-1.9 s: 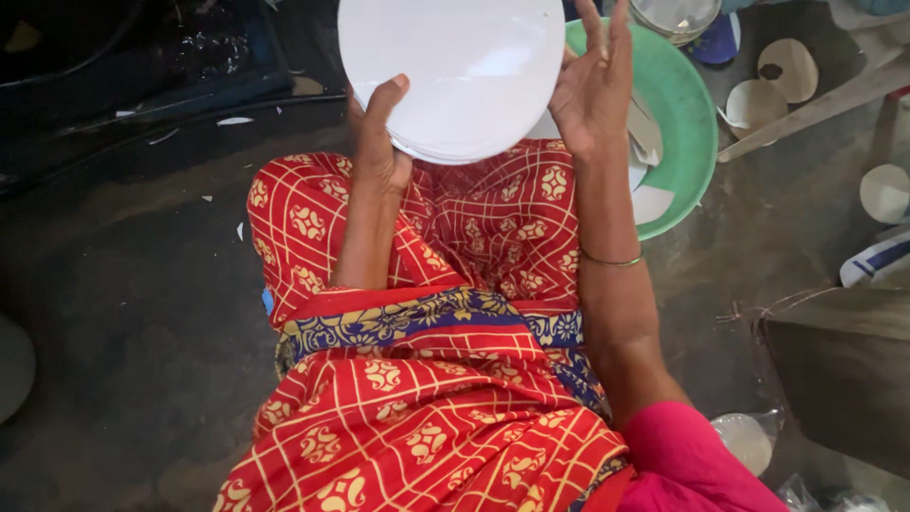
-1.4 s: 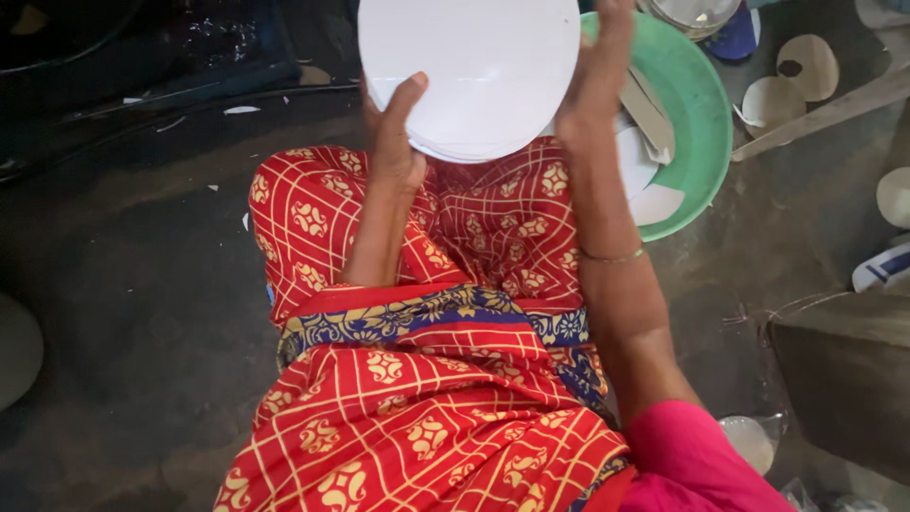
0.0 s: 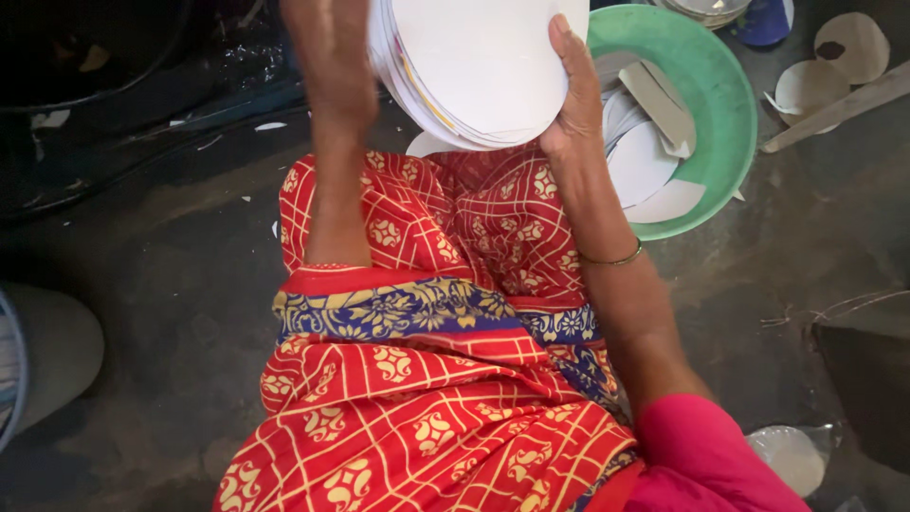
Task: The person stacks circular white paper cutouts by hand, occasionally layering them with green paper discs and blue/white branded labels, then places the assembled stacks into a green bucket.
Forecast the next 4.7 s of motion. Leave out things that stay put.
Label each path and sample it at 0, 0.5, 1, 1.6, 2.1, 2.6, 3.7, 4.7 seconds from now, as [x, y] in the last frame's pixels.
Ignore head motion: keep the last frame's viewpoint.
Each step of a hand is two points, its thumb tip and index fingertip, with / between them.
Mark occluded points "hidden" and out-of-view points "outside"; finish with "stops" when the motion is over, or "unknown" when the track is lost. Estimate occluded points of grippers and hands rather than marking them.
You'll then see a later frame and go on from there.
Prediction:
stack of white paper discs: [479, 57] [495, 67] [486, 66] [487, 34] [491, 31] [488, 44] [737, 65] [731, 47]
left hand: [358, 8]/outside [454, 34]/outside [435, 32]/outside [380, 37]/outside [430, 68]/[420, 18] [410, 55]/[411, 32] [475, 76]/[473, 40] [564, 227]/[583, 167]
right hand: [557, 29]/[544, 14] [580, 20]/[540, 5] [595, 17]/[565, 5] [604, 26]/outside [608, 23]/outside [606, 26]/outside [761, 89]/[764, 82] [754, 85]/[754, 76]

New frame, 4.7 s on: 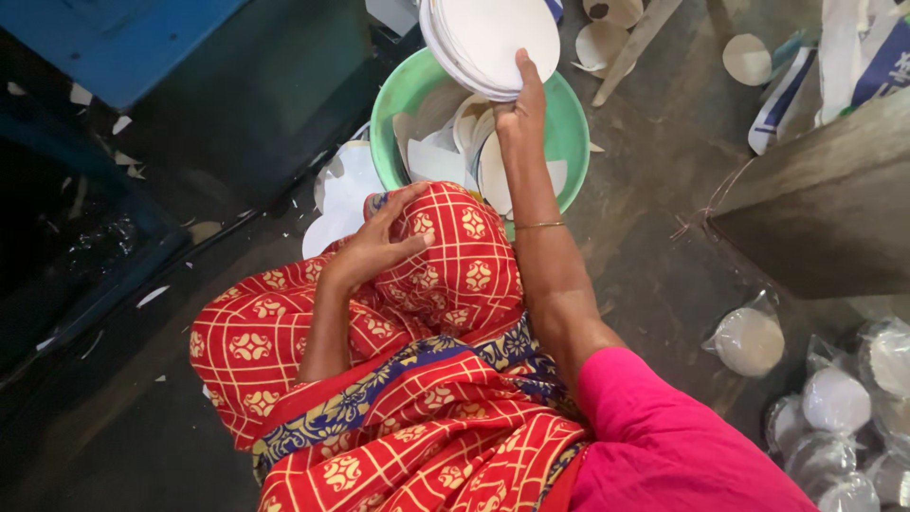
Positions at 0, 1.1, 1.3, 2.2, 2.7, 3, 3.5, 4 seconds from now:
left hand: [433, 241]/[424, 184] [434, 238]/[410, 184] [435, 238]/[415, 184] [394, 194]/[382, 165] [409, 192]/[400, 161] [408, 196]/[400, 164] [404, 195]/[396, 168] [400, 190]/[391, 159]

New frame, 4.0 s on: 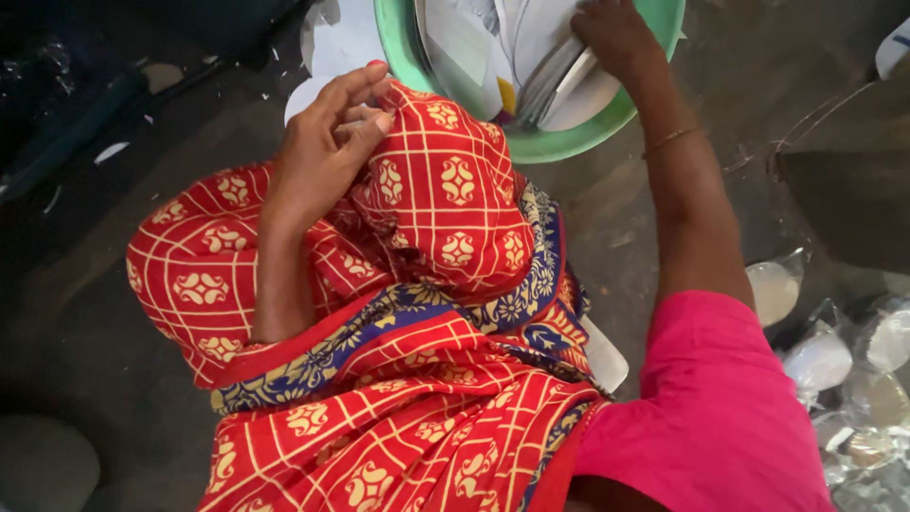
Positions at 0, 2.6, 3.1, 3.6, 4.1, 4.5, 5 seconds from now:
stack of paper discs with mint-green top: hidden hidden outside [257, 90] [264, 94] [252, 83] outside
left hand: [384, 120]/[377, 66] [373, 114]/[366, 64] [299, 97]/[266, 12] [74, 104]/[130, 46] [69, 114]/[127, 46] [68, 125]/[76, 62] outside

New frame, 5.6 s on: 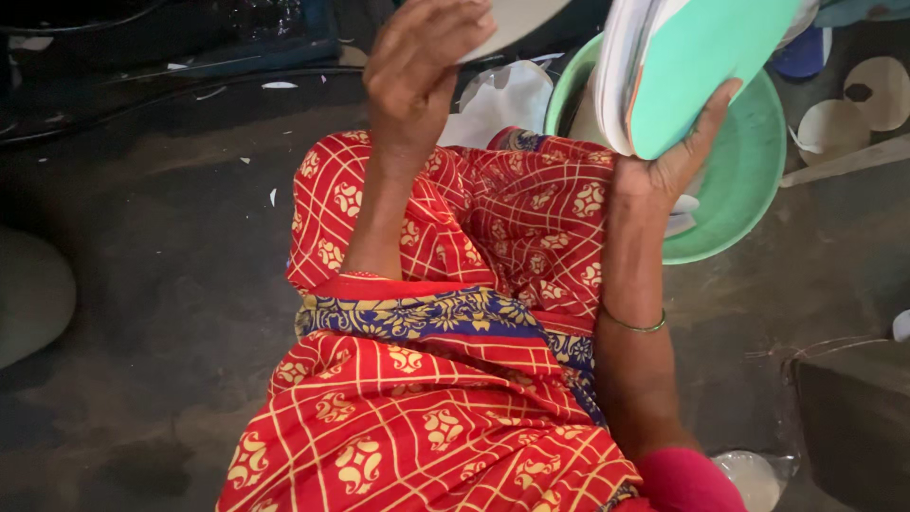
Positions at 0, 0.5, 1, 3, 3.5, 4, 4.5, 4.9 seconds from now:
stack of paper discs with mint-green top: [690, 60] [614, 72] [591, 79] [560, 85] [676, 37] [533, 65] [530, 67] [594, 46]
left hand: [458, 46]/[471, 26] [452, 32]/[448, 1] [498, 69]/[506, 36] outside outside [437, 55]/[452, 46] [433, 84]/[444, 70] [382, 74]/[384, 54]
right hand: [732, 91]/[709, 57] [694, 83]/[672, 53] [682, 74]/[655, 51] [642, 97]/[608, 67] [702, 94]/[682, 62] [630, 71]/[619, 45] [630, 72]/[623, 46] [681, 76]/[668, 54]

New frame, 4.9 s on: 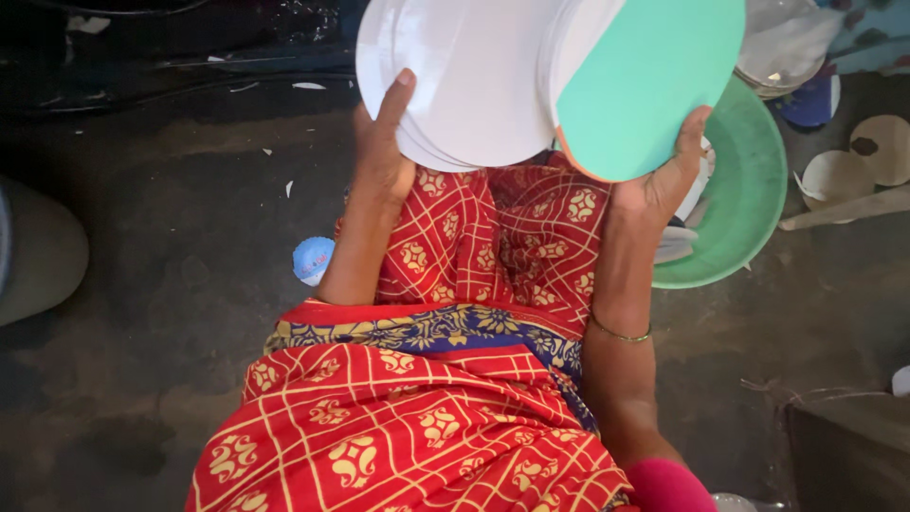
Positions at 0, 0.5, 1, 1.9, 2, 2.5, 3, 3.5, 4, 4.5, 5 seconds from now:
stack of paper discs with mint-green top: [619, 74] [591, 87] [556, 102] [549, 107] [553, 109] [545, 114] [559, 125] [579, 179] [595, 179] [582, 177] [603, 180]
left hand: [408, 80]/[411, 60] [445, 96]/[448, 78] [480, 112]/[477, 90] [473, 116]/[485, 92] [471, 117]/[488, 99] [463, 118]/[481, 100] [459, 122]/[487, 109] [502, 154]/[524, 149] [498, 148]/[521, 145] [502, 148]/[526, 147] [503, 151]/[527, 150]
right hand: [700, 112]/[688, 89] [687, 103]/[696, 66] [654, 93]/[655, 68] [653, 94]/[649, 60] [658, 95]/[654, 59] [617, 94]/[649, 56] [637, 109]/[674, 80] [654, 169]/[698, 153] [657, 174]/[749, 153] [838, 198]/[880, 175] [706, 176]/[744, 144]

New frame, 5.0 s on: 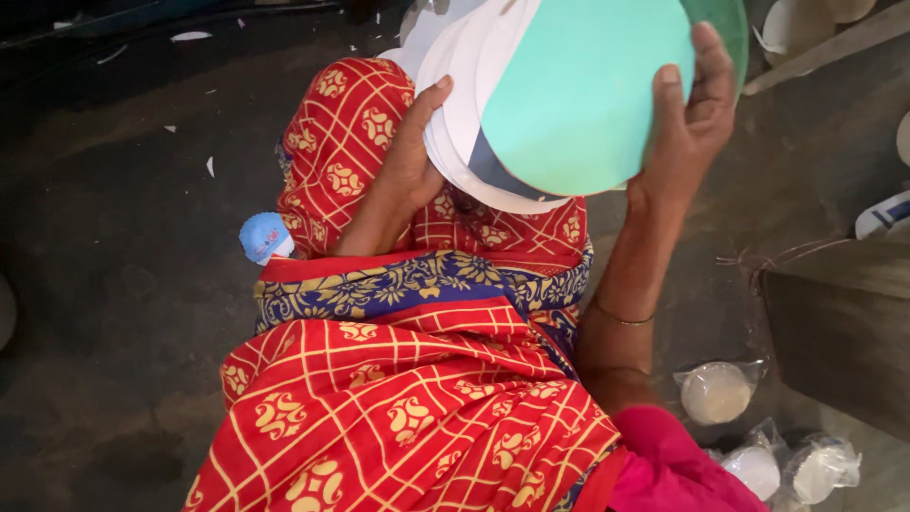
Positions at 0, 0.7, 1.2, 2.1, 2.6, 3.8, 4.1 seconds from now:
stack of paper discs with mint-green top: [562, 97] [521, 102] [515, 106] [560, 35] [519, 154] [479, 121] [480, 120]
left hand: [442, 82]/[472, 73] [387, 81]/[424, 30] [439, 79]/[443, 39] [406, 97]/outside [442, 153]/[446, 110] [413, 124]/[419, 92] [410, 122]/[421, 81]
right hand: [677, 74]/[718, 26] [600, 81]/[623, 39] [596, 79]/[617, 35] [624, 79]/[625, 35] [613, 71]/[610, 11] [592, 54]/[568, 13] [606, 60]/[581, 11]

